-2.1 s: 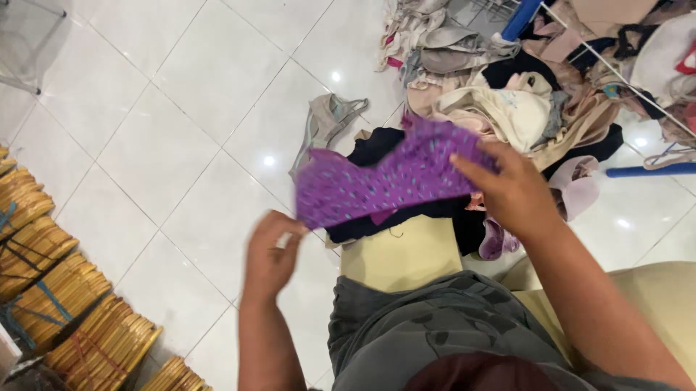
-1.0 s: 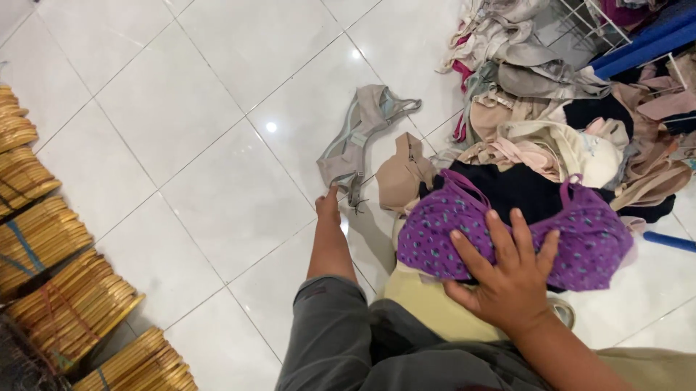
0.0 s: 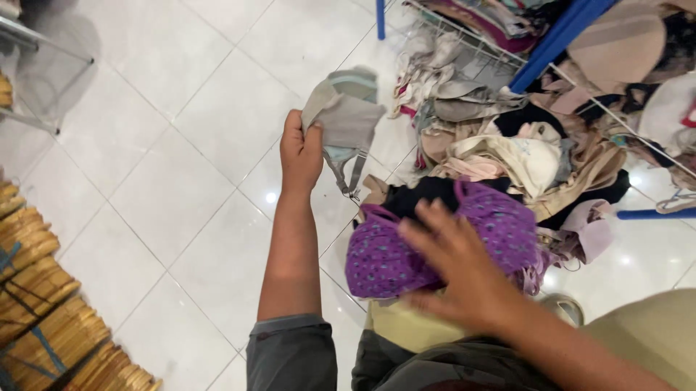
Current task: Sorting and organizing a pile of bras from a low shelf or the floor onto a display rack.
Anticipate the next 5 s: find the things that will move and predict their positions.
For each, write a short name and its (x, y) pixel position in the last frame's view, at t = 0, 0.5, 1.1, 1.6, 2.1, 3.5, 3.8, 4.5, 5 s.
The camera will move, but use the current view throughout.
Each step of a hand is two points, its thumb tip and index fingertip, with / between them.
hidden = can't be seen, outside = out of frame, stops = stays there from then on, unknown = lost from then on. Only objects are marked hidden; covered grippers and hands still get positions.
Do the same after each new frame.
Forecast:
purple patterned bra: (440, 244) (440, 244) (440, 244) (456, 270) (523, 192) (618, 110) (592, 89) hidden hidden
grey padded bra: (344, 117) (496, 150) (430, 251) (459, 228) (500, 247) (636, 176) (689, 69) outside outside
black bra stack: (419, 195) (419, 195) (419, 195) (443, 190) (476, 192) (603, 159) (636, 37) outside outside
left hand: (316, 124)/(317, 126) (406, 111)/(416, 89) (317, 286)/(339, 278) (460, 270)/(439, 179) (522, 288)/(502, 238) (629, 210)/(598, 162) (640, 199)/(595, 125) (620, 180)/(601, 136) (589, 206)/(588, 173)
right hand: (407, 290)/(412, 219) (559, 165)/(567, 146) (521, 265)/(507, 252) (473, 275)/(440, 289) (526, 243)/(490, 229) (655, 165)/(641, 150) outside (615, 35)/outside (618, 22)/outside

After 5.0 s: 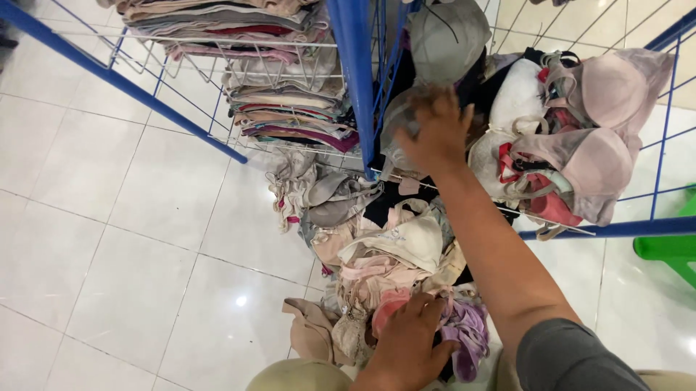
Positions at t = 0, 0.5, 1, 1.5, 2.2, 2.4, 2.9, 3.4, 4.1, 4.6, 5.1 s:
white sports bra: (400, 243) (400, 243) (400, 243) (391, 238) (419, 292) (428, 333) (390, 329) outside (377, 317) outside outside
coral pink bra: (391, 310) (391, 310) (397, 299) (395, 308) (412, 367) (396, 371) stops
left hand: (452, 344)/(439, 297) (440, 347)/(428, 299) (439, 361)/(423, 317) (440, 370)/(421, 327) (429, 336)/(406, 346) (399, 299)/(404, 302) (380, 313)/(381, 305) (410, 382)/(382, 364) (286, 335)/(277, 318) outside outside
right hand: (398, 134)/(409, 98) (406, 85)/(420, 53) (416, 214)/(421, 198) (414, 256)/(420, 218) (418, 264)/(421, 256) (425, 286)/(409, 287) (418, 377)/(426, 323) (447, 373)/(435, 349) (479, 294)/(476, 291) outside outside/(399, 378)

